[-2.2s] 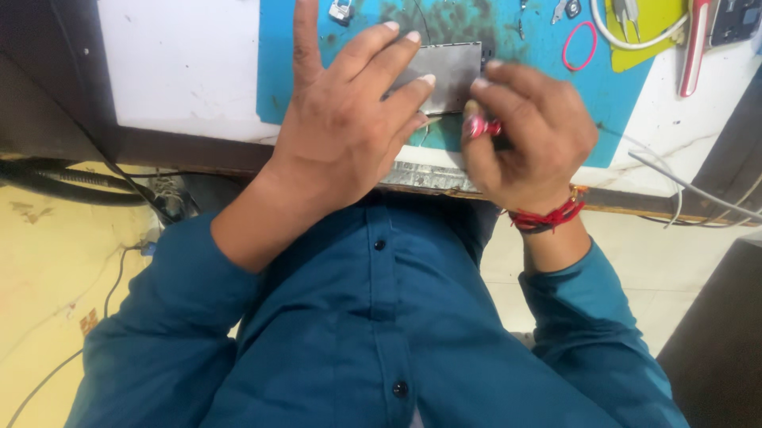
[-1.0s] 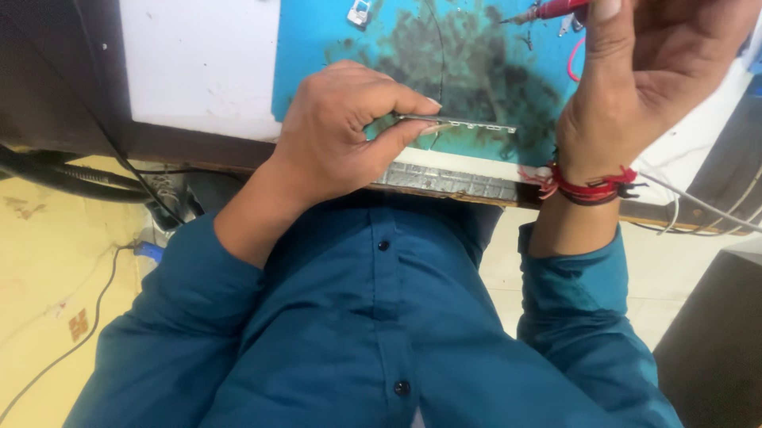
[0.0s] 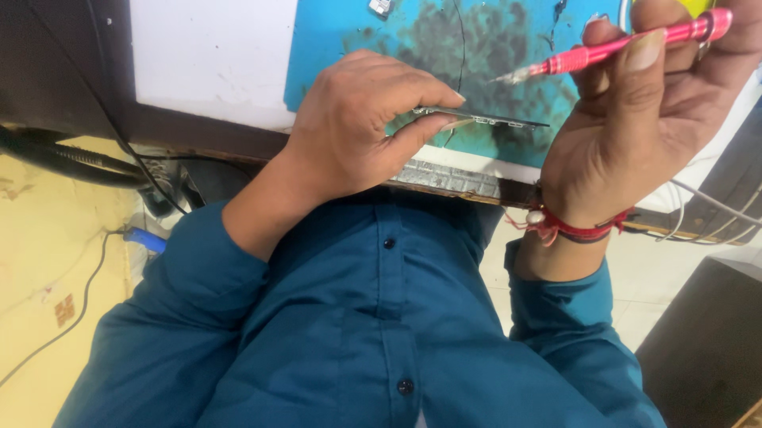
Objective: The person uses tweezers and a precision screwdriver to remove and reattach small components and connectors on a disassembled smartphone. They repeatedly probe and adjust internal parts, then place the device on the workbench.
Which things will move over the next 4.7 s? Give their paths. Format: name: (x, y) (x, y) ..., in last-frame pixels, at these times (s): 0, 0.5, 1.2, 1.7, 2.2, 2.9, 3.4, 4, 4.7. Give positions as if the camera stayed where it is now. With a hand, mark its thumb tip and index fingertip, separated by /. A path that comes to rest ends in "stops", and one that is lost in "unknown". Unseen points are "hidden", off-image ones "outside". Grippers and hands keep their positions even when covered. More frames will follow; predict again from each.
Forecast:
phone screen assembly with metal backplate: (479, 118) (479, 109) (489, 99) (485, 94) (484, 92) (477, 85) (511, 95) (502, 103) (491, 67)
red precision screwdriver: (613, 50) (570, 68) (592, 78) (592, 85) (591, 92) (638, 105) (641, 116) (608, 118) (564, 71)
left hand: (448, 122)/(448, 105) (447, 115)/(448, 97) (472, 111)/(463, 86) (469, 103)/(458, 91) (467, 98)/(457, 90) (480, 106)/(488, 28) (491, 103)/(494, 79) (486, 107)/(488, 88) (480, 68)/(485, 57)
right hand: (637, 48)/(711, 15) (601, 63)/(675, 28) (626, 73)/(700, 48) (625, 86)/(711, 58) (606, 96)/(717, 73) (635, 116)/outside (630, 131)/outside (588, 139)/(716, 81) (569, 106)/(631, 92)

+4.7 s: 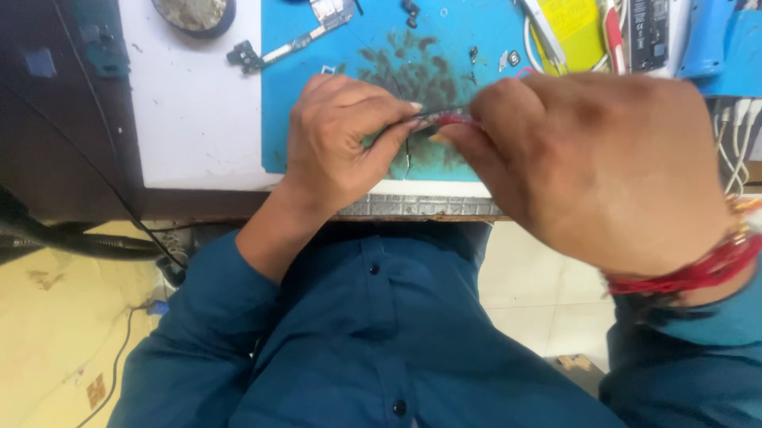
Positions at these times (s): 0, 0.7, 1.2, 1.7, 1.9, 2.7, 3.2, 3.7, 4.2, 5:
phone screen assembly with metal backplate: (419, 119) (414, 117) (416, 117) (411, 102) (345, 65) (336, 105) (352, 116) (358, 138) (339, 150) (356, 188)
red precision screwdriver: (450, 120) (430, 114) (430, 119) (671, 7) (593, 25) (489, 63) (486, 88) (477, 105) (485, 112) (488, 124)
left hand: (412, 121)/(411, 113) (412, 119)/(408, 114) (411, 121)/(407, 114) (403, 109)/(393, 97) (317, 69)/(315, 63) (342, 97)/(339, 73) (354, 117)/(363, 98) (362, 130)/(378, 118) (395, 155)/(384, 128) (405, 162)/(394, 148)
right hand: (461, 143)/(500, 126) (468, 131)/(518, 117) (446, 131)/(508, 129) (603, 20)/(613, 15) (580, 24)/(627, 10) (488, 67)/(536, 47) (516, 92)/(540, 55) (505, 106)/(526, 71) (511, 117)/(543, 70) (512, 127)/(553, 79)

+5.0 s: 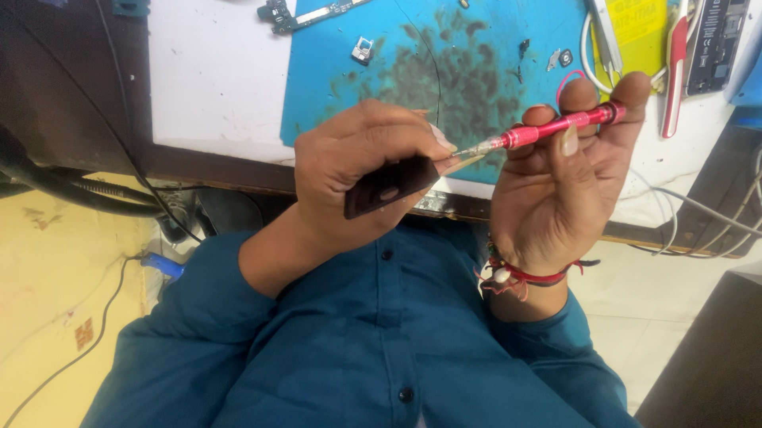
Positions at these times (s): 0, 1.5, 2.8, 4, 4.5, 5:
phone screen assembly with metal backplate: (391, 185) (376, 121) (413, 155) (405, 146) (402, 148) (381, 149)
red precision screwdriver: (542, 131) (592, 129) (574, 134) (547, 136) (537, 138) (601, 112)
left hand: (449, 163)/(442, 147) (419, 148)/(404, 96) (416, 126)/(438, 124) (418, 121)/(430, 117) (420, 122)/(428, 128) (384, 130)/(402, 114)
right hand: (571, 140)/(627, 91) (613, 135)/(714, 89) (581, 146)/(714, 130) (558, 138)/(573, 136) (548, 141)/(561, 139) (579, 115)/(594, 106)

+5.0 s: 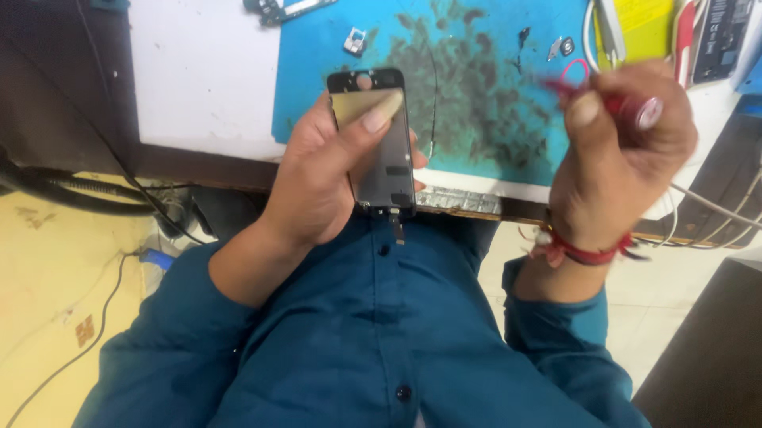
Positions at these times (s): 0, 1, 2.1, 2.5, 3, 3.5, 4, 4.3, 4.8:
phone screen assembly with metal backplate: (374, 143) (350, 102) (397, 200) (396, 201) (398, 200) (396, 202) (397, 201) (397, 202) (325, 112)
red precision screwdriver: (601, 100) (560, 78) (554, 119) (552, 120) (552, 121) (552, 124) (552, 124) (551, 123) (575, 119)
left hand: (376, 123)/(395, 105) (409, 160)/(422, 90) (421, 174)/(435, 139) (423, 179)/(432, 142) (418, 175)/(434, 140) (421, 171)/(435, 138) (420, 172)/(436, 141) (425, 175)/(436, 140) (404, 137)/(387, 93)
right hand: (578, 103)/(594, 94) (604, 82)/(618, 55) (602, 116)/(615, 92) (596, 120)/(614, 88) (594, 118)/(611, 95) (594, 122)/(613, 96) (596, 122)/(615, 96) (594, 121)/(613, 95) (618, 121)/(643, 90)

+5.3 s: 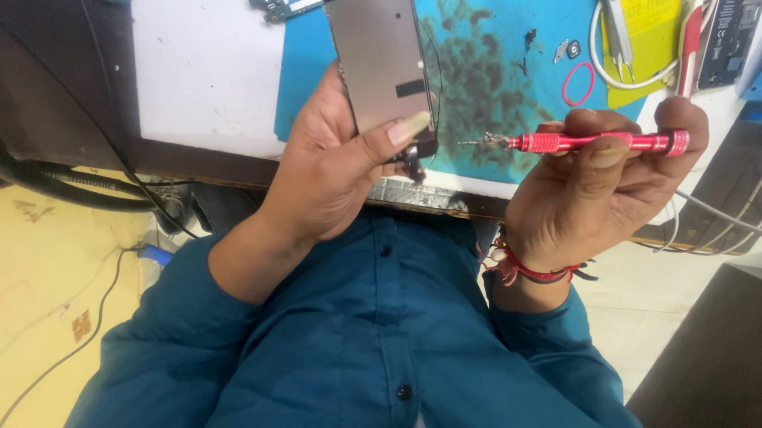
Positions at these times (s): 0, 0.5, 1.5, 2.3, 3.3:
phone screen assembly with metal backplate: (381, 65) (401, 81) (389, 74) (378, 71) (467, 132)
red precision screwdriver: (574, 143) (559, 147) (523, 151) (503, 151) (630, 154)
left hand: (397, 124)/(395, 59) (410, 146)/(411, 73) (400, 137)/(393, 66) (395, 128)/(385, 63) (434, 144)/(463, 100)
right hand: (616, 142)/(667, 114) (592, 146)/(647, 114) (537, 148)/(549, 143) (518, 155)/(522, 147) (665, 169)/(636, 156)

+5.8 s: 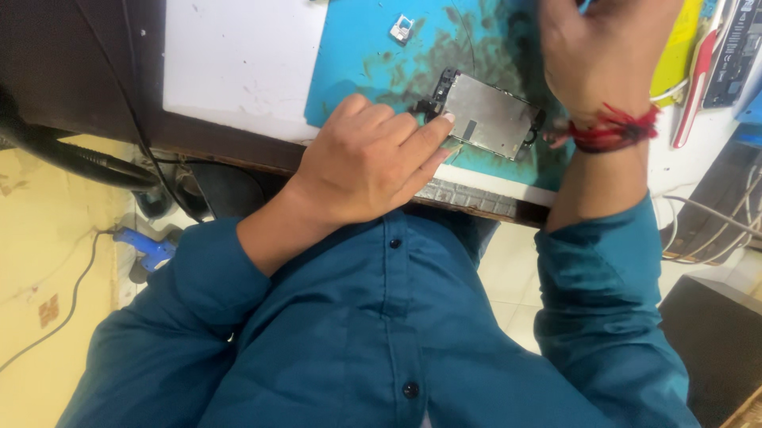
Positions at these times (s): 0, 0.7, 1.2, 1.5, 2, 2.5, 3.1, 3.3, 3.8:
phone screen assembly with metal backplate: (488, 115) (481, 114) (485, 126) (464, 151) (465, 200) (474, 205) (473, 205) (473, 207) (471, 216)
red precision screwdriver: hidden (520, 99) (538, 148) (514, 180) (518, 197) (527, 236) (527, 242) (532, 240) (545, 219)
small black flex cable component: hidden (456, 116) (468, 114) (455, 136) (461, 178) (475, 205) (476, 208) (476, 209) (469, 201)
left hand: (445, 156)/(448, 119) (438, 172)/(416, 161) (417, 150)/(389, 77) (439, 146)/(462, 115) (442, 179)/(478, 161) (462, 224)/(490, 181) (454, 232)/(478, 178) (448, 230)/(478, 184) (454, 221)/(484, 187)

